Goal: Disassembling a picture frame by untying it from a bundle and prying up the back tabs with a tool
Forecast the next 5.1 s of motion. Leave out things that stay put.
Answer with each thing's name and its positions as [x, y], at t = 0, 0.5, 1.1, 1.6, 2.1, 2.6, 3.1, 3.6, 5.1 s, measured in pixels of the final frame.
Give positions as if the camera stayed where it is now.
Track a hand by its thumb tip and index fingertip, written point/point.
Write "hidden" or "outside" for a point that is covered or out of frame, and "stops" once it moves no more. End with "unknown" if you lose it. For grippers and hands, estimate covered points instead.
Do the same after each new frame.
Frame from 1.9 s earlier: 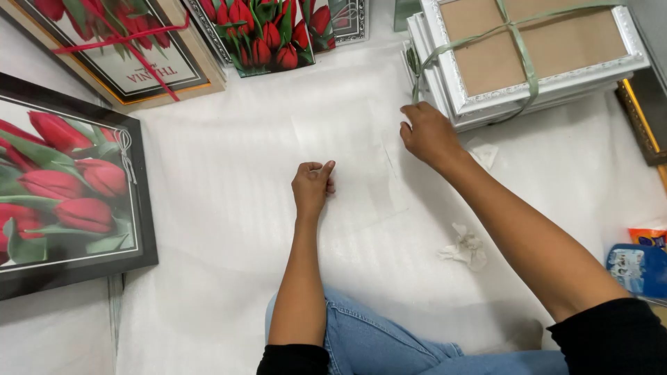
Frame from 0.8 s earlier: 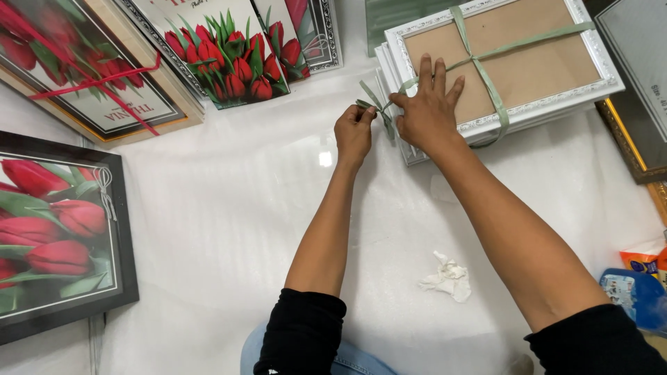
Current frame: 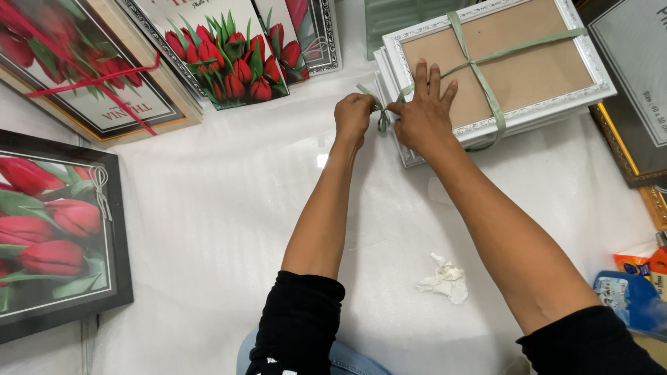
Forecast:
green ribbon: [471, 63] [472, 62] [472, 57] [477, 51] [483, 47] [476, 53] [489, 57] [487, 59] [499, 54]
left hand: [370, 100]/[375, 104] [356, 80]/[359, 87] [370, 96]/[372, 84] [389, 116]/[380, 100] [392, 120]/[386, 112] [373, 104]/[374, 117] [376, 102]/[377, 106] [343, 78]/[344, 83] [382, 109]/[387, 113]
right hand: [399, 121]/[394, 103] [401, 122]/[393, 104] [383, 98]/[389, 100] [387, 80]/[395, 94] [366, 120]/[374, 117] [397, 107]/[392, 99] [400, 109]/[398, 116] [399, 111]/[399, 115] [401, 60]/[392, 84]

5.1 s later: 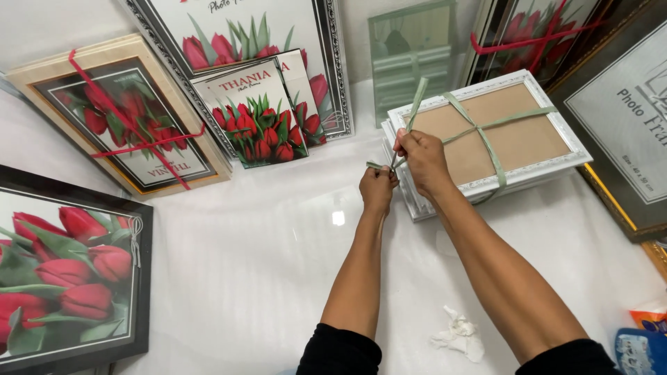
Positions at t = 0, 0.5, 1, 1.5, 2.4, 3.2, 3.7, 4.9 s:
left hand: [386, 167]/[390, 171] [401, 181]/[386, 165] [393, 164]/[392, 157] [322, 160]/[373, 149] [385, 165]/[367, 169] [399, 170]/[397, 166] [394, 172]/[394, 166] [370, 168]/[379, 174]
right hand: [400, 131]/[394, 149] [408, 161]/[402, 156] [408, 178]/[402, 150] [409, 177]/[409, 154] [415, 165]/[413, 154] [416, 167]/[404, 154] stops

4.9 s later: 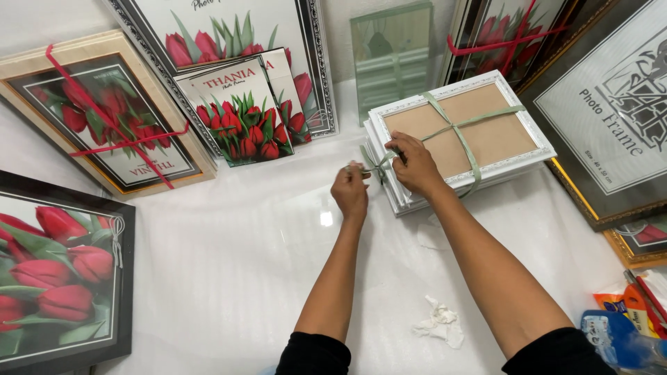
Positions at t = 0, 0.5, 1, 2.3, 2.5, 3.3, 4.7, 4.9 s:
left hand: [353, 163]/[362, 170] [369, 176]/[372, 153] [382, 189]/[380, 194] [377, 175]/[377, 173] [374, 172]/[376, 179] [381, 179]/[377, 177] [314, 171]/[317, 168] [321, 173]/[287, 174]
right hand: [397, 161]/[386, 149] [395, 161]/[386, 147] [396, 162]/[385, 149] [394, 162]/[383, 153] [394, 162]/[382, 152] [393, 163]/[380, 153] [594, 107]/[591, 105] [642, 118]/[606, 107]

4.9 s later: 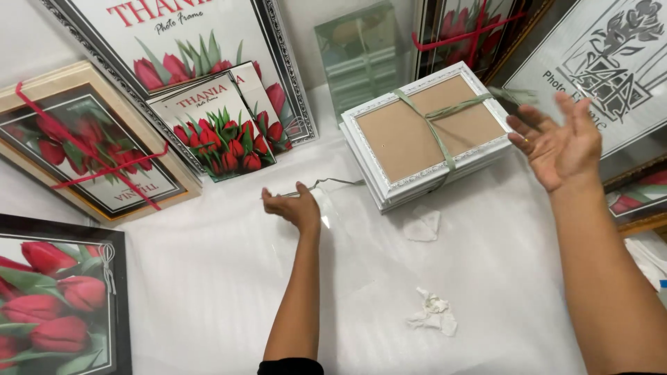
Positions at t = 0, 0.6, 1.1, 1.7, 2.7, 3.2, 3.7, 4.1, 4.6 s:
green ribbon: [427, 118] [426, 120] [424, 119] [424, 124] [422, 118] [417, 120] stops
left hand: [299, 185]/[266, 190] [394, 141]/[392, 134] [412, 121]/[412, 118] [416, 125]/[404, 114] [427, 124]/[422, 111] [390, 88]/[395, 87] [386, 130]/[381, 112] [439, 144]/[414, 121] [419, 138]/[415, 133]
right hand: [591, 99]/[559, 91] [438, 128]/[434, 117] [436, 127]/[434, 122] [437, 105]/[453, 103] [433, 121]/[429, 106] [439, 115]/[444, 109] [425, 133]/[421, 130] [435, 122]/[435, 114] [436, 121]/[432, 117]

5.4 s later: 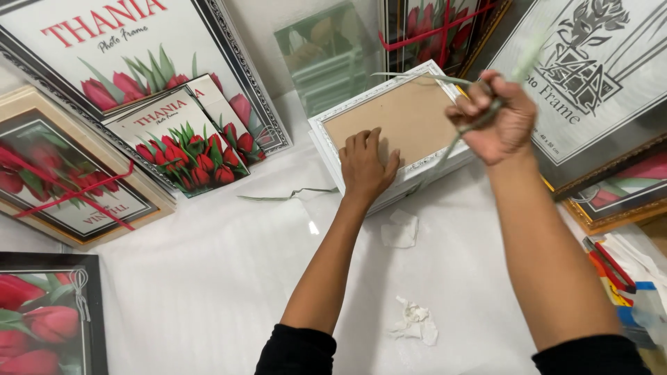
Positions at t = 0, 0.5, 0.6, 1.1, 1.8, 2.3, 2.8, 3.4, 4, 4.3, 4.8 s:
white picture frame with brown backing: [398, 127] [398, 127] [398, 127] [398, 127] [398, 127] [398, 127] [398, 127] [402, 115] [403, 129] [381, 199] [376, 296]
green ribbon: [474, 120] [465, 207] stops
clear glass pane: [296, 247] [296, 247] [296, 247] [301, 247] [251, 216] [186, 136] [194, 131] [189, 132] stops
left hand: [397, 152]/[379, 129] [340, 186]/[331, 193] [332, 209]/[322, 212] [277, 253]/[259, 265] [186, 194]/[192, 198] [194, 133]/[200, 137] [213, 136]/[196, 132] [344, 143]/[324, 149] [329, 153]/[329, 148] [287, 232]/[285, 208] [301, 281]/[303, 279]
right hand: [499, 78]/[488, 71] [518, 203]/[556, 184] [475, 216]/[473, 212] [324, 254]/[341, 241] [321, 224]/[337, 218] [333, 271]/[347, 241] [340, 234]/[348, 217] [463, 108]/[479, 102] [477, 117]/[493, 118] [493, 191]/[491, 178] [451, 273]/[451, 235]

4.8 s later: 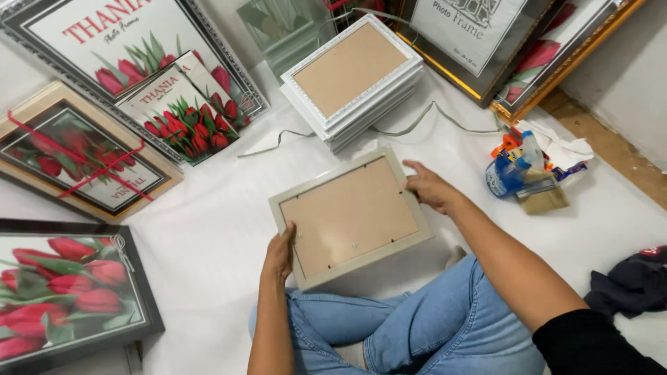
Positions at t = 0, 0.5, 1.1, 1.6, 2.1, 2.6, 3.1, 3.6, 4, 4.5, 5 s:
white picture frame with brown backing: [351, 219] [347, 214] [342, 202] [337, 198] [328, 200] [341, 211] [343, 210] [346, 200] [341, 206] stops
red utility knife: [514, 135] [514, 135] [522, 138] [511, 97] [410, 228] [402, 215] [393, 199] [381, 179] [347, 201] [382, 179] [378, 175]
flat white tissue: [365, 155] [365, 155] [365, 155] [365, 155] [365, 155] [365, 155] [393, 152] stops
left hand: [290, 223]/[292, 227] [295, 217]/[296, 220] [289, 211]/[296, 216] [280, 211]/[289, 218] [271, 220]/[276, 217] [283, 220]/[286, 219] [288, 214]/[291, 218] [309, 205]/[282, 200] [376, 223]/[380, 231] [323, 269]/[298, 230] [327, 256]/[305, 231]
right hand: [406, 186]/[405, 161] [445, 136]/[452, 130] [503, 132]/[520, 125] [493, 86]/[491, 78] [392, 219]/[392, 202] [408, 152]/[405, 136] [402, 154]/[400, 137] [393, 174]/[399, 166] [361, 215]/[359, 212] [398, 189]/[400, 185] [398, 185]/[403, 185]

